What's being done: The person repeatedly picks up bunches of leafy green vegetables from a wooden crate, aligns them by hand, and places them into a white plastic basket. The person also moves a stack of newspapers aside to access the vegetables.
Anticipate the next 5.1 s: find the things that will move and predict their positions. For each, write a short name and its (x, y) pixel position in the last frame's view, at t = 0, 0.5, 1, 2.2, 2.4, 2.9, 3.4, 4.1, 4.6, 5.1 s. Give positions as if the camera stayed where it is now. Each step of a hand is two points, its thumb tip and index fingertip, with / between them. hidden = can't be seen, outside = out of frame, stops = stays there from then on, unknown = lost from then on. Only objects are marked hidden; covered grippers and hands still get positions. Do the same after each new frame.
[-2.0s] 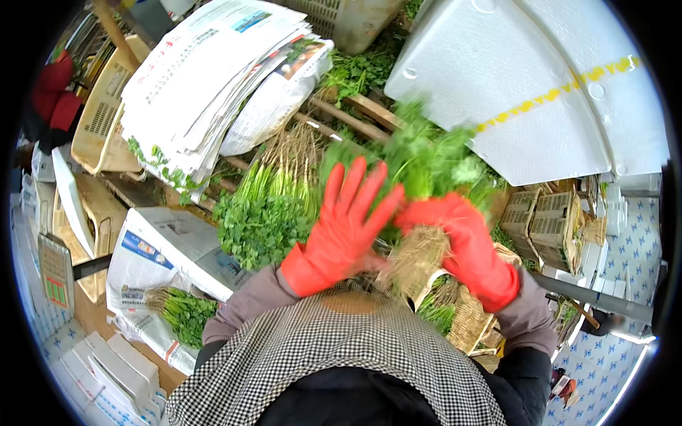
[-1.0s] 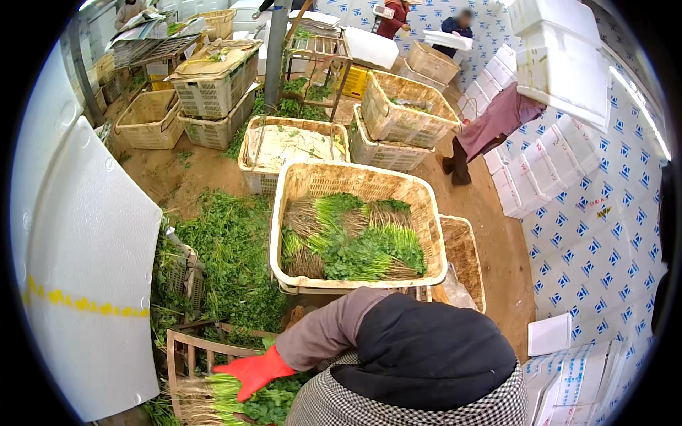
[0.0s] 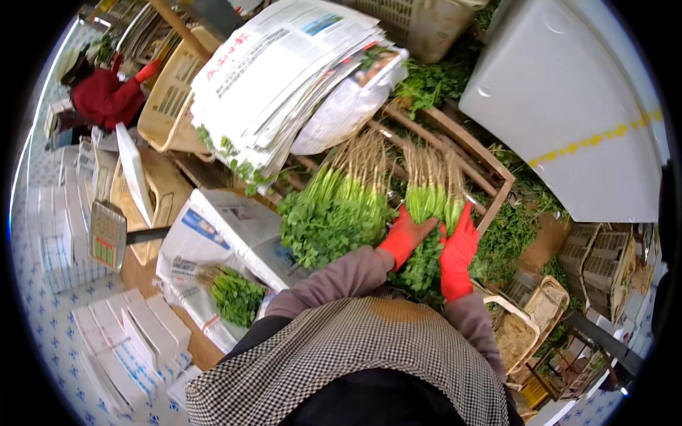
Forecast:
bunch of cilantro with roots: (432, 208) (438, 210) (438, 210) (420, 228) (399, 237) (396, 239) (417, 237) (410, 251) (416, 241) (411, 258)
bunch of cilantro with roots: (341, 202) (351, 213) (365, 216) hidden hidden hidden hidden hidden hidden hidden
left hand: (440, 222)/(414, 203) (316, 195)/(308, 176) (351, 210)/(329, 185) (382, 233)/(348, 208) (371, 232)/(342, 205) (394, 272)/(402, 247) (394, 279)/(401, 251) (330, 225)/(324, 211) (380, 223)/(382, 208) (375, 245)/(341, 228)
right hand: (443, 229)/(472, 204) (374, 171)/(400, 168) (386, 189)/(406, 181) (406, 252)/(414, 229) (423, 224)/(415, 210) (396, 211)/(389, 204) (393, 264)/(397, 261) (486, 255)/(488, 245) (434, 333)/(416, 322) (446, 259)/(467, 236)

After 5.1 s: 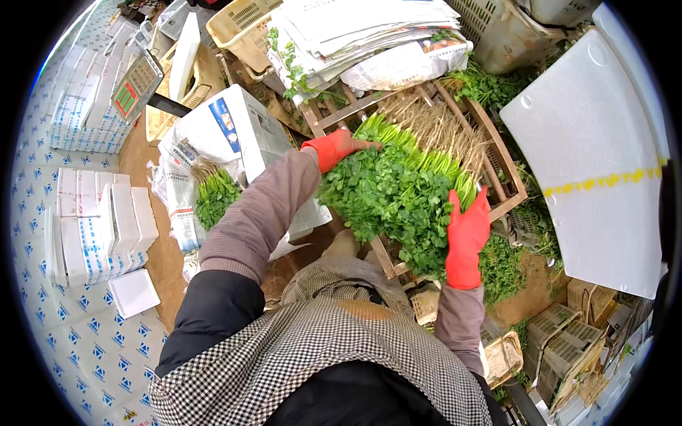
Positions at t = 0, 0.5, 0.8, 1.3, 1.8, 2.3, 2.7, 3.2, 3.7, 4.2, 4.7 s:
bunch of cilantro with roots: (407, 176) (403, 161) (405, 166) (417, 184) (275, 170) (236, 186) (231, 184) (225, 180) stops
bunch of cilantro with roots: hidden hidden hidden hidden hidden hidden hidden (380, 340) (380, 340) (377, 329) (374, 319)
left hand: (378, 150)/(352, 137) (373, 140)/(365, 130) (373, 134)/(352, 121) (410, 184)/(390, 151) (249, 207)/(245, 180) (233, 197)/(209, 196) (232, 199)/(211, 186) (213, 162)/(197, 153) (381, 313)/(406, 316) (379, 323)/(398, 329) (373, 322)/(389, 328)
right hand: (443, 187)/(470, 184) (386, 179)/(404, 153) (412, 189)/(420, 161) (445, 201)/(448, 201) (303, 199)/(321, 170) (242, 190)/(252, 168) (242, 198)/(232, 182) (237, 199)/(239, 185) (351, 346)/(359, 348) (337, 319)/(345, 334) (335, 315)/(329, 322)

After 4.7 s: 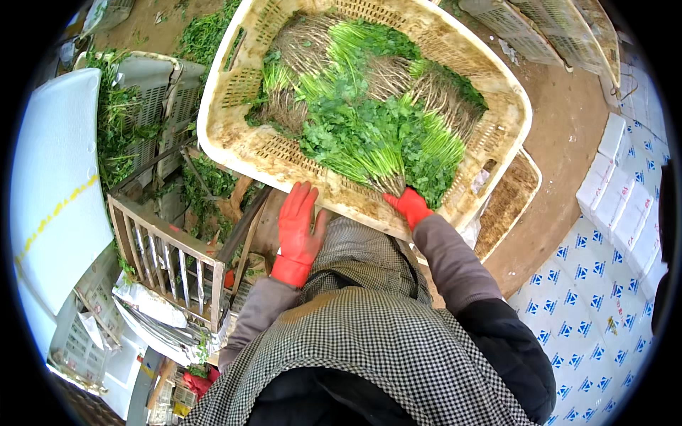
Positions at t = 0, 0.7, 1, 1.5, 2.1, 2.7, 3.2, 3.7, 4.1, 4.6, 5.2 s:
bunch of cilantro with roots: (362, 154) (350, 128) (336, 123) (333, 123) (303, 125) (185, 281) (174, 302) (178, 267) (185, 272) (179, 271) (176, 291)
left hand: (322, 211)/(316, 189) (312, 127)/(313, 124) (296, 110)/(307, 121) (313, 130)/(318, 122) (284, 114)/(289, 111) (130, 266)/(130, 251) (148, 290)/(145, 276) (157, 263)/(156, 268) (175, 281)/(168, 265) (176, 268)/(175, 262) (178, 267)/(176, 269)
right hand: (383, 198)/(404, 190) (424, 179)/(423, 170) (360, 174)/(369, 150) (335, 174)/(342, 157) (303, 135)/(317, 110) (126, 309)/(129, 272) (163, 298)/(154, 274) (158, 239)/(165, 210) (161, 230)/(157, 205) (159, 252)/(157, 237) (156, 264)/(159, 256)

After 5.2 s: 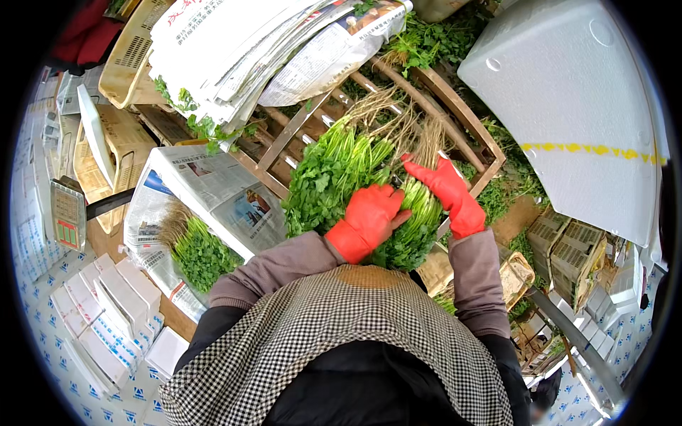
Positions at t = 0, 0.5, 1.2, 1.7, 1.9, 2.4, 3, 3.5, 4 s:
bunch of cilantro with roots: (373, 186) (370, 188) (371, 176) (380, 173) (382, 174) (383, 174) (377, 175) (384, 174) (390, 167)
left hand: (403, 211)/(397, 198) (382, 187)/(378, 179) (365, 162)/(330, 115) (381, 163)/(377, 152) (380, 163)/(382, 164) (376, 148)/(381, 155) (299, 126)/(296, 112) (377, 165)/(378, 149) (361, 162)/(370, 165)
right hand: (413, 168)/(408, 158) (390, 172)/(390, 153) (374, 127)/(379, 119) (391, 145)/(387, 134) (390, 153)/(385, 136) (395, 151)/(388, 137) (403, 153)/(394, 142) (402, 154)/(393, 142) (399, 146)/(395, 141)

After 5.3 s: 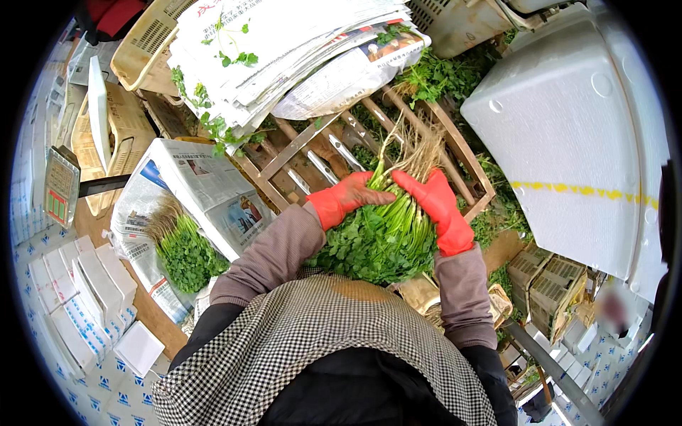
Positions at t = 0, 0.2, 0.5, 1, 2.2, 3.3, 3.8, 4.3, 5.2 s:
bunch of cilantro with roots: (389, 213) (390, 224) (399, 230) (404, 246) (388, 244) (384, 224) (394, 230) (223, 255) (193, 236)
left hand: (391, 199)/(394, 182) (396, 206)/(395, 198) (401, 212)/(395, 202) (398, 216)/(403, 205) (389, 242)/(395, 205) (390, 241)/(350, 203) (394, 235)/(354, 202) (248, 268)/(209, 231) (188, 242)/(169, 243)
right hand: (401, 178)/(401, 167) (406, 194)/(407, 180) (415, 208)/(421, 200) (413, 228)/(424, 197) (419, 196)/(401, 213) (402, 206)/(408, 189) (437, 197)/(439, 185) (259, 248)/(266, 228) (193, 253)/(199, 224)

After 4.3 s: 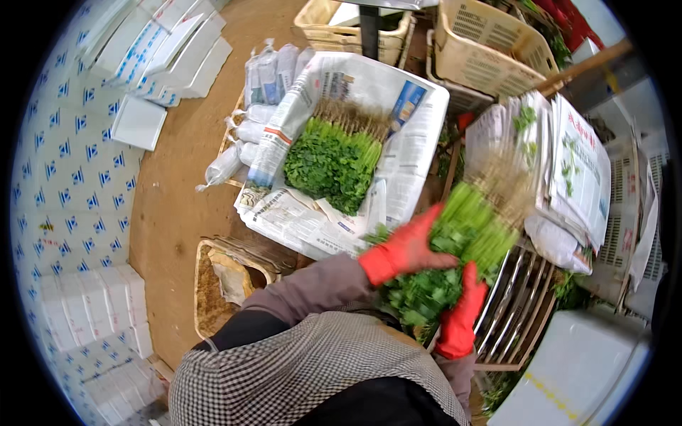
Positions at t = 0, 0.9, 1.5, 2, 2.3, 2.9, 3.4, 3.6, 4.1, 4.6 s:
bunch of cilantro with roots: (458, 240) (339, 153) (328, 155) (388, 256) hidden hidden hidden hidden hidden hidden
bunch of cilantro with roots: hidden hidden hidden (311, 372) (311, 372) (306, 360) (316, 353) (316, 348) (312, 355) (320, 372)
left hand: (451, 266)/(441, 203) (331, 150)/(315, 127) (344, 163)/(353, 152) (467, 249)/(483, 249) (395, 380)/(399, 389) (316, 367)/(329, 372) (322, 378)/(322, 376) (326, 373)/(320, 372) (329, 370)/(322, 374) (297, 378)/(291, 374)
right hand: (468, 264)/(466, 255) (328, 162)/(359, 156) (342, 246)/(332, 259) (425, 370)/(431, 356) (317, 368)/(314, 363) (309, 383)/(295, 371) (313, 372)/(282, 368) (318, 373)/(288, 365) (298, 376)/(288, 373) (314, 376)/(306, 384)

